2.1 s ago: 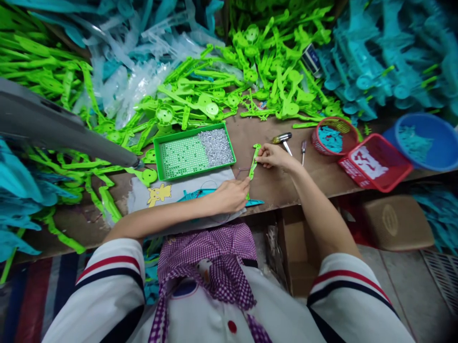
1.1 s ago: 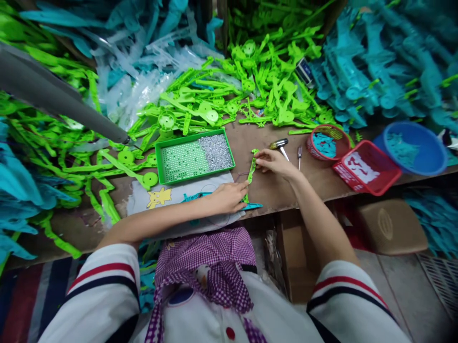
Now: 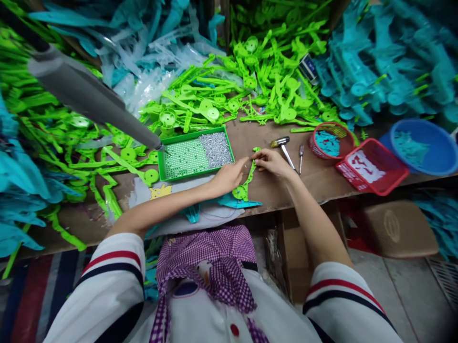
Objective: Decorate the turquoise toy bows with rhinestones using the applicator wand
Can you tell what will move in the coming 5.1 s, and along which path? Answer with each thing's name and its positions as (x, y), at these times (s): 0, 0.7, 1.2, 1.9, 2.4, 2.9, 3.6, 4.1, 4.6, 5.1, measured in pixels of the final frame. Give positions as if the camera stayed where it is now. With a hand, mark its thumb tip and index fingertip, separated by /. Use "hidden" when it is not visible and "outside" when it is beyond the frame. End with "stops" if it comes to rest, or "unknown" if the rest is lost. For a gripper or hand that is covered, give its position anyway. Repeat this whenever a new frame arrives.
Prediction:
left hand: (243, 174)/(249, 165) (245, 178)/(246, 180) (247, 178)/(245, 181) (248, 178)/(245, 181) (248, 179)/(244, 183) (249, 180)/(245, 181) (245, 180)/(246, 178) (246, 181)/(251, 177) (241, 184)/(249, 178) (240, 183)/(247, 178)
right hand: (252, 163)/(252, 160) (251, 163)/(252, 159) (250, 163)/(252, 160) (252, 163)/(251, 160) (255, 175)/(254, 174) (249, 179)/(251, 176) (257, 174)/(257, 172) (255, 178)/(250, 170) (256, 177)/(250, 171) (253, 180)/(245, 170)

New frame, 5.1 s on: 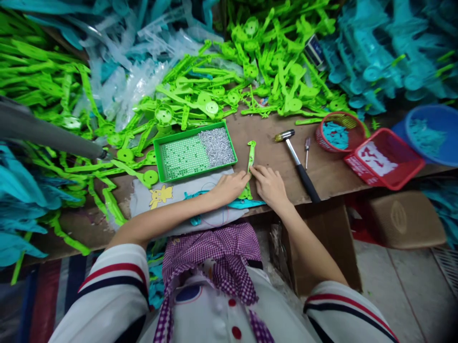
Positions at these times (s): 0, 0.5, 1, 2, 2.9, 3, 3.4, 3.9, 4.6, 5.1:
green bow limb base with round hub: (250, 165) (250, 167) (249, 168) (250, 169) (250, 169) (249, 169) (250, 168) (250, 169) (249, 169) (244, 175)
left hand: (242, 182)/(249, 176) (242, 190)/(245, 190) (231, 202)/(241, 193) (227, 198)/(234, 193) (224, 202)/(230, 202) (224, 203)/(231, 203) (220, 200)/(224, 199) (213, 193)/(223, 199) (215, 194)/(225, 197) (191, 223)/(201, 216)
right hand: (256, 177)/(247, 168) (247, 175)/(247, 172) (249, 176)/(248, 169) (249, 180)/(247, 170) (242, 200)/(233, 196) (242, 201)/(232, 196) (240, 204)/(231, 197) (241, 204)/(232, 199) (243, 202)/(233, 196) (224, 147)/(219, 142)

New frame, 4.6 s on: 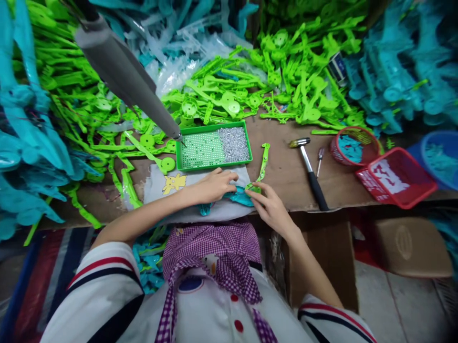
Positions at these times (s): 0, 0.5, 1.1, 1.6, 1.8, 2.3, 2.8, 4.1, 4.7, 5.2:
clear plastic limb insert: hidden hidden (256, 77) (257, 72) (284, 94) (283, 173) (311, 173) (284, 167) (269, 169) (266, 171)
left hand: (226, 188)/(235, 192) (202, 210)/(213, 204) (191, 214)/(195, 208) (189, 218)/(194, 213) (191, 208)/(192, 202) (252, 177)/(256, 170) (267, 165)/(268, 152) (262, 164)/(266, 160) (263, 164)/(268, 162) (266, 170)/(266, 157)
right hand: (253, 199)/(244, 191) (246, 142)/(241, 137) (273, 92)/(273, 94) (274, 81)/(277, 81) (297, 89)/(301, 93) (286, 161)/(288, 160) (302, 173)/(302, 165) (281, 172)/(283, 164) (268, 175)/(269, 167) (264, 175)/(269, 164)

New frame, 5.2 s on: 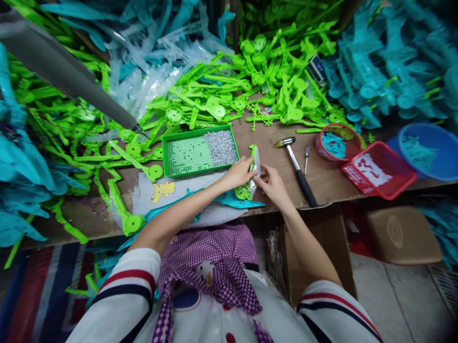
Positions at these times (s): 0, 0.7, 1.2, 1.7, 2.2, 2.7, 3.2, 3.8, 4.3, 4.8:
green limb cover with round hub: hidden hidden hidden (299, 101) (264, 122) (284, 109) stops
green limb cover with round hub: hidden hidden hidden hidden hidden (207, 106) (223, 71) hidden hidden hidden
left hand: (255, 171)/(255, 158) (252, 186)/(255, 166) (252, 186)/(254, 166) (252, 186)/(254, 166) (253, 186)/(254, 166) (254, 187)/(255, 166) (254, 187)/(256, 167) (253, 188)/(255, 169) (212, 140)/(215, 132) (195, 119)/(196, 106)
right hand: (253, 176)/(258, 164) (256, 159)/(250, 149) (264, 145)/(262, 133) (290, 104)/(286, 105) (288, 135)/(269, 134) (210, 124)/(210, 116) (234, 82)/(221, 92) (219, 110)/(219, 101) (237, 118)/(235, 121) (247, 111)/(245, 111)

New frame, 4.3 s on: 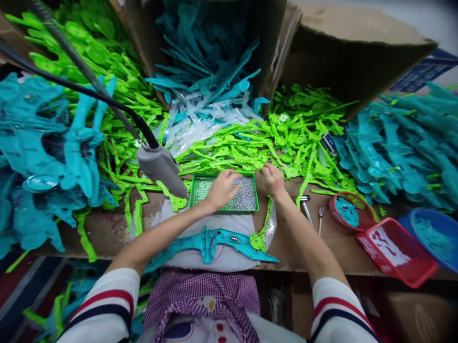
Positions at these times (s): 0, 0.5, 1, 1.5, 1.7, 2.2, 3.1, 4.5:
left hand: (240, 186)/(243, 180) (227, 165)/(231, 156) (209, 165)/(209, 160) (196, 154)/(200, 160) (196, 154)/(200, 160) (212, 154)/(212, 145) (214, 153)/(213, 147) unknown
right hand: (261, 170)/(258, 171) (271, 166)/(269, 165) (283, 170)/(286, 162) (255, 163)/(255, 159) (255, 164)/(255, 161) (267, 168)/(266, 165) (255, 145)/(254, 137) (241, 135)/(240, 130)

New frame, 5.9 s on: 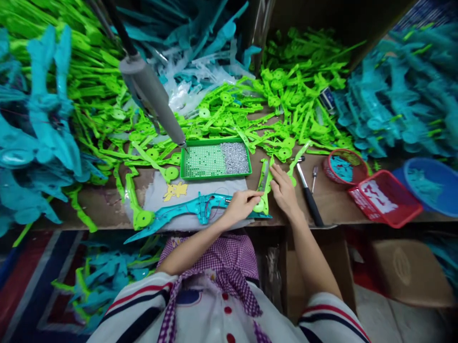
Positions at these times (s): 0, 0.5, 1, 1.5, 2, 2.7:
left hand: (259, 198)/(266, 194) (258, 197)/(265, 194) (258, 197)/(263, 193) (261, 202)/(260, 195) (259, 201)/(258, 195) (253, 198)/(252, 197)
right hand: (272, 181)/(268, 166) (267, 178)/(262, 166) (265, 176)/(260, 166) (264, 176)/(260, 167) (264, 170)/(262, 159) (264, 168)/(261, 159)

